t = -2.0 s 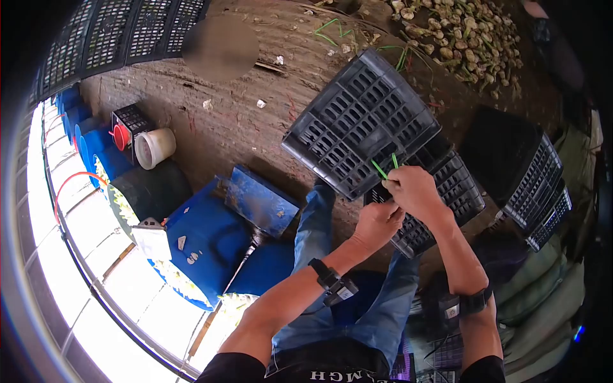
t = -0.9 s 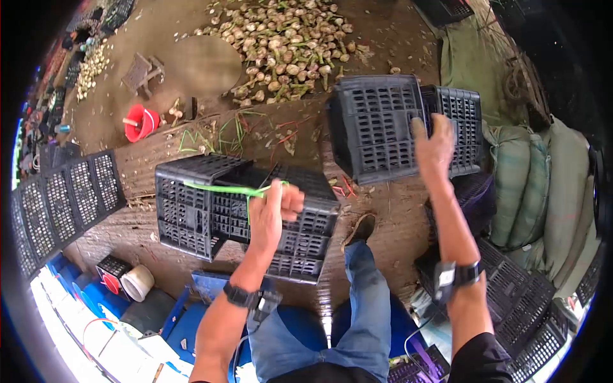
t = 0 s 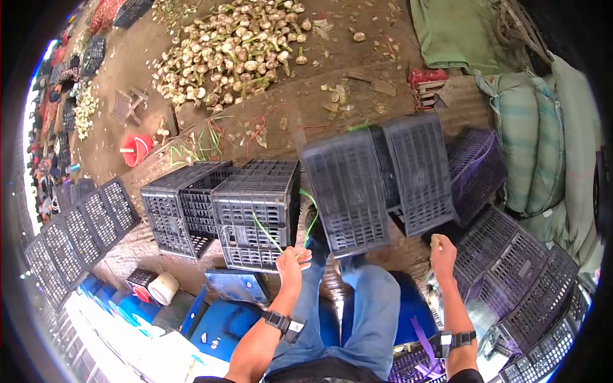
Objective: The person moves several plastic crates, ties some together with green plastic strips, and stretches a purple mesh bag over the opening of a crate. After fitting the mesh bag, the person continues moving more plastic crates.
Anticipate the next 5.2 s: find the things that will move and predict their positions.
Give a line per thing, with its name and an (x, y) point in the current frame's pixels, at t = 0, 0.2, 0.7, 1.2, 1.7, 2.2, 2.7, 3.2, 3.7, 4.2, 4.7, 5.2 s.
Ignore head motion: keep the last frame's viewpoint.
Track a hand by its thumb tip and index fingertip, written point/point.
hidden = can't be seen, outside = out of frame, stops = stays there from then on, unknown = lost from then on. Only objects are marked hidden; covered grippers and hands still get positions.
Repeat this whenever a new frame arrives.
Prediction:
bundle of nested black plastic crates: (378, 184) (379, 193) (380, 194) (399, 136) (376, 169) (375, 154) (384, 150) (384, 150) (374, 156) (385, 148) stops
green plastic strip: (287, 247) (286, 221) (287, 180) (253, 163) (261, 166) (267, 153) (267, 160) (337, 199) (333, 202) (311, 241) (112, 230) (115, 253)
green plastic strip: (360, 126) (367, 139) (375, 142) (410, 96) (384, 164) (380, 147) (384, 147) (382, 157) (400, 136) (356, 155) (156, 200) (117, 224)
left hand: (293, 246)/(305, 247) (300, 220)/(308, 218) (305, 178)/(315, 182) (281, 159)/(292, 153) (285, 160)/(280, 147) (288, 147)/(277, 136) (303, 159)/(306, 149) (386, 163)/(390, 171) (375, 161)/(386, 174) (291, 198)/(343, 186) (89, 208)/(97, 214) (106, 242)/(111, 246)
right hand: (436, 235)/(436, 234) (445, 203)/(449, 199) (444, 154)/(442, 163) (487, 176)/(479, 169) (442, 239)/(440, 240) (388, 137)/(390, 139) (397, 148)/(391, 156) (407, 165)/(399, 167) (423, 114)/(421, 129) (331, 315)/(341, 310) (315, 299)/(312, 287) (343, 280)/(344, 283)

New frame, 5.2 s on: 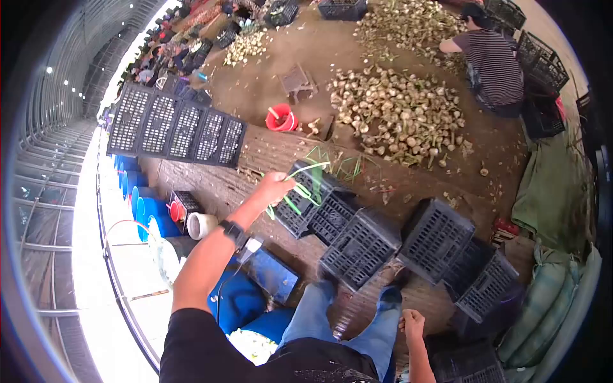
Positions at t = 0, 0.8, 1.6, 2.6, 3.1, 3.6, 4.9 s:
black plastic crate: (305, 198) (307, 199) (203, 180) (307, 214) (307, 207) stops
left hand: (294, 180)/(292, 184) (289, 186)/(283, 190) (175, 183)/(182, 193) (261, 240)/(261, 249) (264, 256)/(261, 259) (279, 283)/(279, 282) (239, 343)/(260, 352)
right hand: (405, 311)/(402, 314) (311, 218)/(317, 221) (211, 184)/(217, 185) (309, 312)/(314, 310) outside unknown

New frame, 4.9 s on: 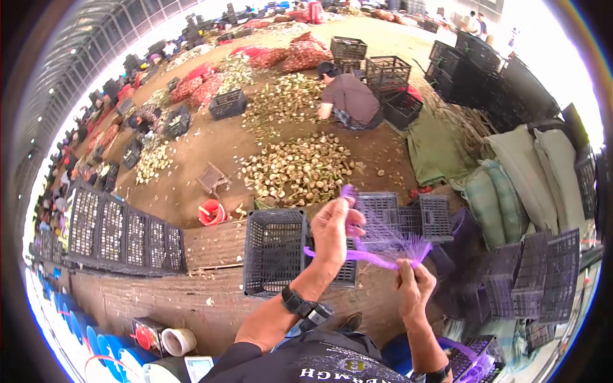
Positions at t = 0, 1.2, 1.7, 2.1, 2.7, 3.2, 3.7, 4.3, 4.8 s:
purple mesh bag: (378, 239) (294, 228) (293, 241) (275, 245) (259, 234) (243, 236) (213, 228) (237, 249) (246, 262)
left hand: (341, 200)/(351, 202) (281, 198)/(287, 199) (282, 211)/(283, 208) (260, 229)/(257, 232) (245, 226)/(257, 231) (229, 217)/(237, 225) (211, 229)/(219, 233) (233, 252)/(239, 258) (242, 256)/(248, 263)
right hand: (403, 262)/(397, 266) (300, 237)/(292, 240) (289, 247)/(290, 252) (268, 244)/(272, 252) (271, 233)/(271, 238) (244, 245)/(246, 246) (207, 234)/(212, 237) (235, 254)/(232, 258) (244, 270)/(246, 277)

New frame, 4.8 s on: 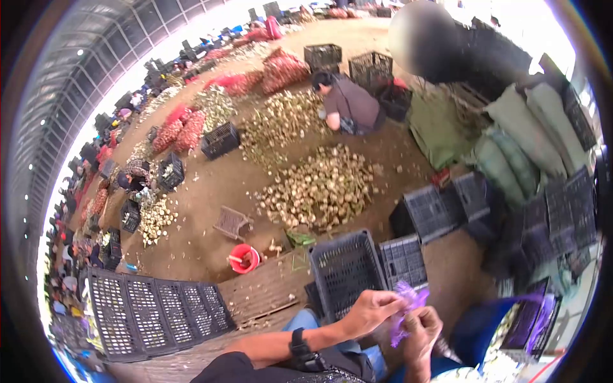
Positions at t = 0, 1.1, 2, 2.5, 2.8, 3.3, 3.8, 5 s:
purple mesh bag: (406, 306) (340, 289) (360, 280) (359, 279) (354, 276) (352, 276) (352, 279) (337, 283)
left hand: (404, 302)/(406, 306) (336, 289)/(338, 289) (354, 283)/(358, 286) (354, 282)/(356, 285) (348, 274)/(351, 276) (347, 278)/(351, 280) (346, 276)/(348, 279) (310, 246)/(312, 248)
right hand: (408, 314)/(411, 320) (359, 294)/(355, 299) (361, 290)/(363, 289) (358, 290)/(356, 292) (380, 298)/(374, 300) (350, 287)/(348, 287) (359, 285)/(354, 288) (425, 315)/(417, 315)

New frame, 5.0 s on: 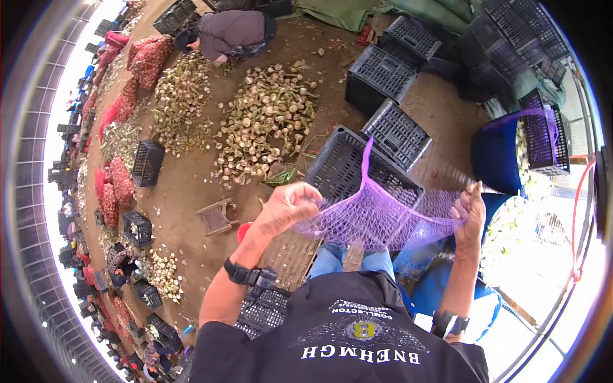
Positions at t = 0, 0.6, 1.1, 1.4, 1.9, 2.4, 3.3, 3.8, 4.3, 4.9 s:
purple mesh bag: (374, 215) (347, 220) (373, 207) (408, 231) (285, 181) (355, 187) (362, 198) (372, 193) (371, 201) (365, 216)
left hand: (315, 203)/(316, 199) (268, 169)/(267, 175) (297, 180)/(299, 178) (329, 254)/(333, 240) (282, 180)/(278, 182) (343, 199)/(350, 200) (367, 215)/(362, 226) (372, 214)/(369, 217) (304, 171)/(309, 173) (322, 188)/(322, 195)
right hand: (479, 186)/(471, 190) (414, 264)/(414, 257) (467, 214)/(460, 221) (500, 205)/(497, 208) (492, 215)/(487, 221) (365, 225)/(363, 219) (376, 225)/(367, 223) (379, 216)/(370, 221) (429, 231)/(425, 229) (439, 225)/(433, 228)

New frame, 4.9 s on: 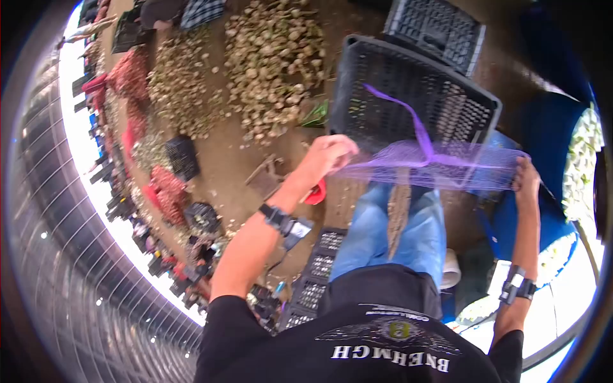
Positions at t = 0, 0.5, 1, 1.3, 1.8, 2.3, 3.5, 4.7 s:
purple mesh bag: (426, 163) (415, 150) (406, 124) (425, 142) (421, 128) (417, 126) (415, 92) (412, 120)
left hand: (348, 144)/(353, 153) (338, 121)/(339, 125) (299, 83)/(308, 85) (337, 119)/(340, 122) (287, 86)/(296, 90) (291, 69)/(298, 75) (309, 59)/(312, 65) (316, 113)/(325, 119)
right hand: (525, 157)/(518, 161) (512, 149)/(498, 157) (516, 144)/(507, 154) (520, 152)/(514, 156) (528, 173)/(524, 169) (512, 180)/(510, 182) (502, 142)/(501, 148) (464, 179)/(462, 173)

